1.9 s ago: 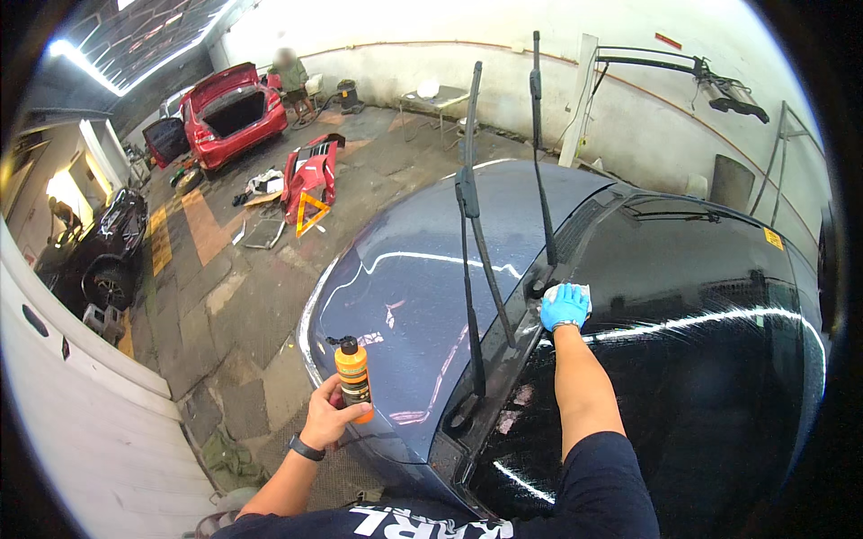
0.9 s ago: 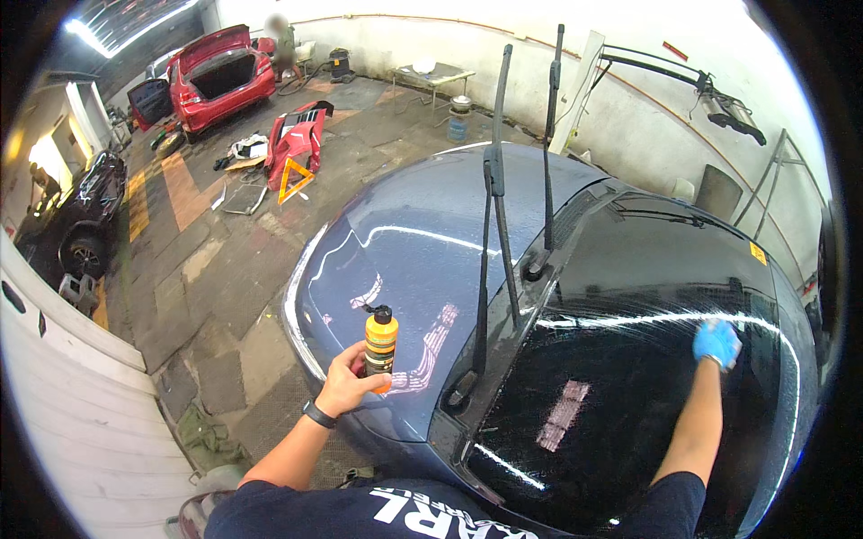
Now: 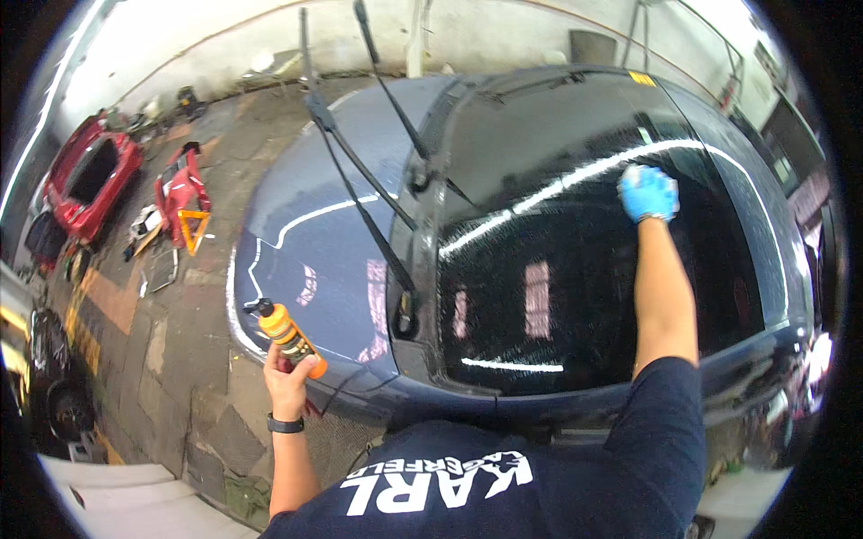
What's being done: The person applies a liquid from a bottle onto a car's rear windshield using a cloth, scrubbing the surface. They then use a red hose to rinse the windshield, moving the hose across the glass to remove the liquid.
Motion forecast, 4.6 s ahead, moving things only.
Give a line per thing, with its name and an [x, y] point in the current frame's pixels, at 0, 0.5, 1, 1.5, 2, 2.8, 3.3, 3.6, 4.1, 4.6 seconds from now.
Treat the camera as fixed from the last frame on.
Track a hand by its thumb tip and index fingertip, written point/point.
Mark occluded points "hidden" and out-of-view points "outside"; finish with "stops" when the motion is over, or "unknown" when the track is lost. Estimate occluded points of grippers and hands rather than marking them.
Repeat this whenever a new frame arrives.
orange bottle with black cap: [291, 340] [288, 350] [266, 347] [266, 332] [283, 364] [269, 362] [284, 342] [283, 350] [304, 353] [317, 340]
white and pink cloth: [642, 185] [630, 199] [463, 179] [462, 192] [461, 337] [677, 289] [498, 354] [689, 306] [652, 233] [457, 259]
red hose: [309, 408] [313, 412] [306, 387] [304, 383] [312, 417] [311, 420] [310, 419] [308, 426] [316, 428] [310, 370]
left hand: [313, 358]/[295, 332] [310, 367]/[293, 344] [286, 358]/[263, 339] [288, 347]/[268, 327] [305, 378]/[283, 353] [291, 377]/[269, 350] [304, 361]/[285, 328] [303, 368]/[284, 336] [330, 373]/[308, 346] [339, 368]/[310, 338]
right hand: [631, 179]/[640, 184] [615, 199]/[626, 205] [444, 190]/[452, 187] [444, 204]/[450, 196] [441, 367]/[446, 336] [665, 290]/[674, 286] [474, 376]/[484, 355] [683, 305]/[685, 310] [641, 230]/[648, 232] [438, 274]/[449, 252]

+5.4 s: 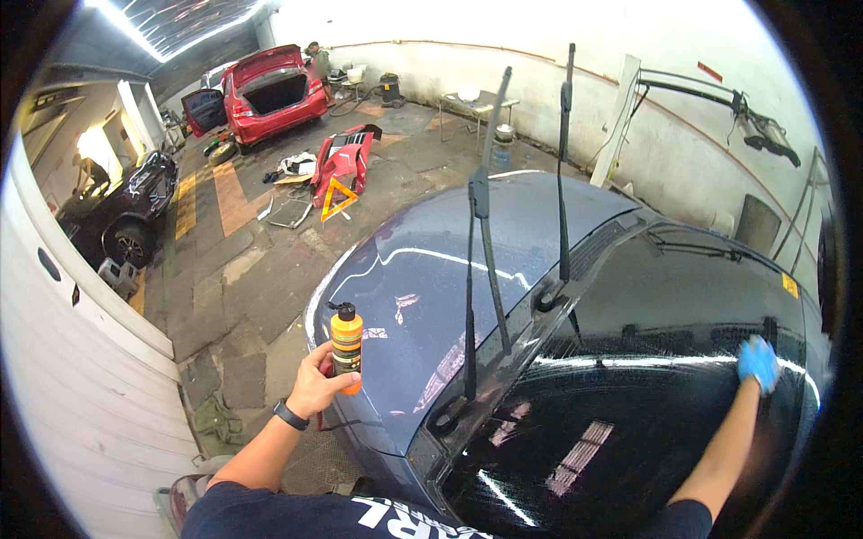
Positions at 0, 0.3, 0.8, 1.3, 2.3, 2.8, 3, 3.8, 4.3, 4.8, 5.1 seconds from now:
orange bottle with black cap: [347, 349] [352, 357] [340, 365] [346, 349] [308, 338] [274, 343] [276, 350] [277, 363] [294, 363] [302, 357] [277, 349]
white and pink cloth: [755, 353] [599, 303] [651, 349] [788, 427] [601, 320] hidden [725, 420] hidden [507, 449] hidden outside
red hose: [324, 423] [332, 434] [332, 441] [331, 436] [328, 425] [295, 428] [297, 439] [292, 446] [300, 452] [302, 448] [293, 444]
left hand: [359, 376]/[351, 343] [366, 384]/[358, 350] [349, 390]/[347, 353] [353, 371]/[348, 339] [317, 361]/[306, 330] [287, 365]/[283, 334] [291, 372]/[287, 341] [285, 384]/[282, 355] [300, 387]/[302, 355] [304, 381]/[306, 346] [284, 374]/[284, 341]
right hand: [749, 348]/[755, 350] [583, 307]/[593, 304] [630, 344]/[641, 347] [781, 419]/[787, 418] [582, 314]/[594, 312] [769, 453]/[770, 462] [706, 421]/[711, 424] unknown

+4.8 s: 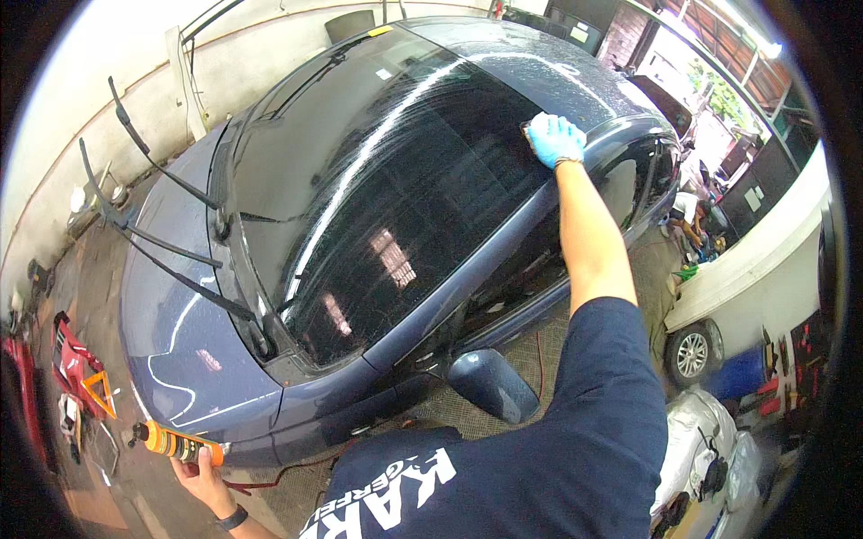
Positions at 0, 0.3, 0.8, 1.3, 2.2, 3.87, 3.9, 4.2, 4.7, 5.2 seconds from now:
orange bottle with black cap: [179, 446] [171, 467] [178, 470] [184, 488] [176, 489] [150, 461] [151, 458] [150, 460] [158, 448] [189, 439]
white and pink cloth: [545, 132] [450, 191] [375, 282] [429, 153] [438, 103] [312, 125] [352, 93] [432, 59] [248, 203] [239, 233]
red hose: [270, 484] [267, 492] [257, 485] [265, 489] [271, 487] [251, 470] [254, 469] [246, 465] [228, 440] [207, 465]
left hand: [198, 452]/[172, 439] [193, 470]/[167, 459] [195, 470]/[172, 463] [201, 485]/[179, 480] [192, 484]/[172, 483] [161, 447]/[142, 447] [162, 445]/[143, 445] [166, 448]/[147, 447] [178, 439]/[155, 439] [212, 436]/[184, 435]
right hand: [519, 131]/[531, 129] [422, 202]/[434, 199] [350, 302]/[356, 291] [408, 161]/[418, 163] [420, 108]/[430, 107] [310, 126]/[319, 123] [332, 106]/[343, 104] [408, 62]/[422, 58] [236, 212]/[239, 210] [236, 211]/[225, 223]

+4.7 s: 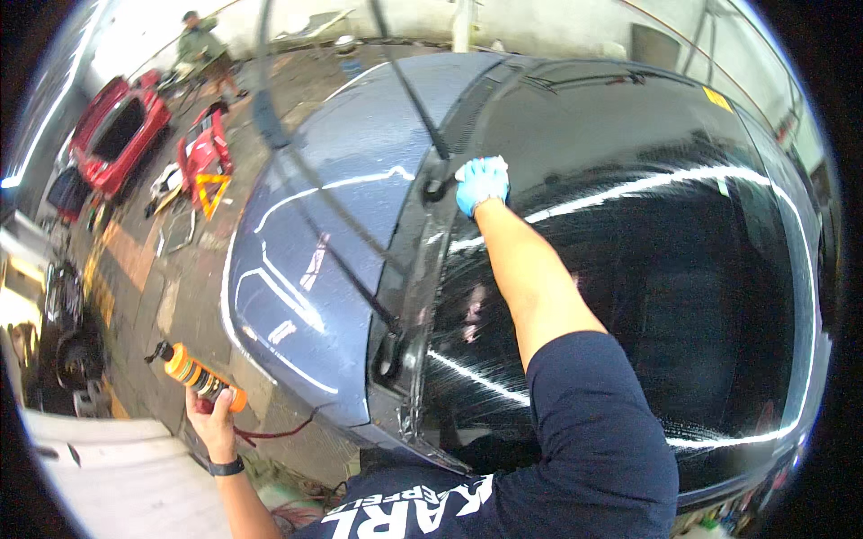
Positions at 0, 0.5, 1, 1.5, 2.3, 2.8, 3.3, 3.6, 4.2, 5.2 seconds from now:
orange bottle with black cap: [202, 379] [234, 424] [298, 448] [295, 481] [266, 455] [289, 444] [401, 291] [432, 267] [395, 269] [395, 269]
white and pink cloth: [483, 170] [450, 199] [422, 251] stops
red hose: [280, 434] [241, 452] [301, 450] [317, 446] [285, 431] [290, 420] [272, 464] [274, 466] [260, 492] outside
left hand: [227, 401]/[203, 380] [264, 443]/[236, 413] [328, 467]/[306, 425] [343, 468]/[332, 425] [306, 454]/[302, 412] [303, 437]/[295, 403] [250, 451]/[246, 436] [248, 471]/[243, 458] [233, 478]/[231, 467] unknown
right hand: [463, 179]/[468, 176] [465, 179]/[442, 180] [282, 401]/[269, 363] [285, 433]/[274, 423] [280, 410]/[273, 370] [323, 407]/[317, 353] [433, 242]/[460, 220] [451, 223]/[470, 213] [459, 240]/[472, 230] [560, 523]/[578, 504]

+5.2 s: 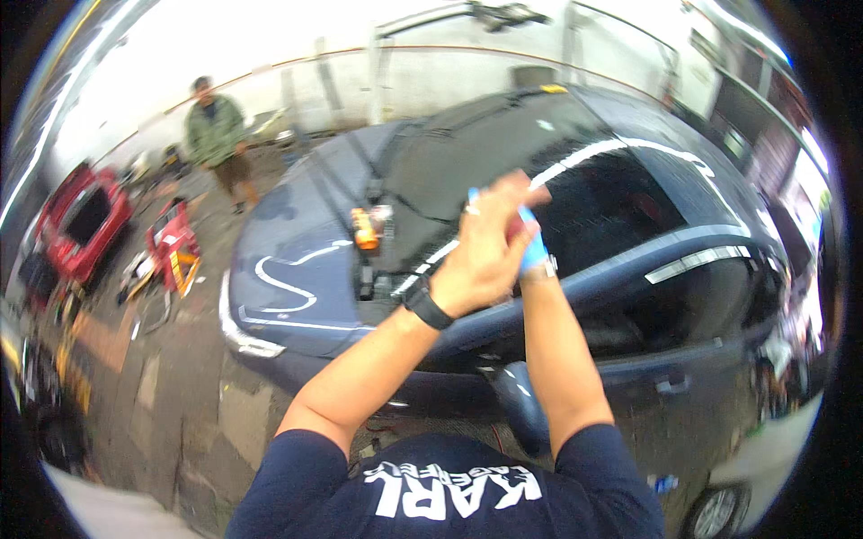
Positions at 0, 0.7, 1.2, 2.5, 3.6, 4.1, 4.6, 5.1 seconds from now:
red hose: [518, 232] [640, 322] [702, 332] [663, 321] [679, 307] [685, 307] [694, 308] [695, 306]
left hand: [528, 228]/[529, 192] [566, 432]/[574, 379] [657, 444]/[653, 389] [658, 184]/[655, 192] [646, 158]/[659, 186] [661, 182]/[664, 189] [666, 189]/[660, 201] [659, 199]/[658, 202]
right hand: [471, 212]/[472, 200] [678, 207]/[674, 205] [698, 202]/[691, 203] [678, 205]/[673, 197] [695, 200]/[684, 199] [697, 199]/[685, 197] [697, 203]/[686, 203] [695, 203]/[683, 204]

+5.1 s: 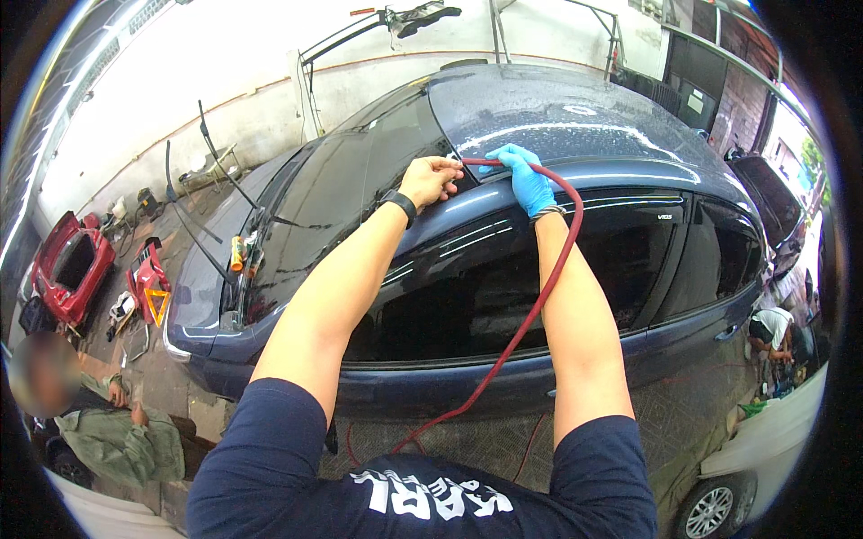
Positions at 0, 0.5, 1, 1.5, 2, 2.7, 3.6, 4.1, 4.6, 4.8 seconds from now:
red hose: [545, 294] [552, 297] [569, 296] [578, 288] [567, 284] [578, 283] [574, 290] [552, 289] [543, 269] [544, 251]
left hand: [454, 168]/[459, 171] [448, 219]/[441, 200] [454, 242]/[439, 211] [461, 243]/[443, 207] [441, 246]/[424, 210] [456, 250]/[436, 204] [454, 248]/[438, 205] [445, 245]/[431, 206] [447, 252]/[430, 207] unknown
right hand: [502, 156]/[488, 162] [506, 164]/[496, 173] [518, 160]/[512, 170] [521, 159]/[516, 171] [497, 166]/[487, 176] [507, 164]/[499, 170] [506, 170]/[498, 176] [478, 176]/[471, 182] [490, 141]/[485, 148] [486, 129]/[479, 136]

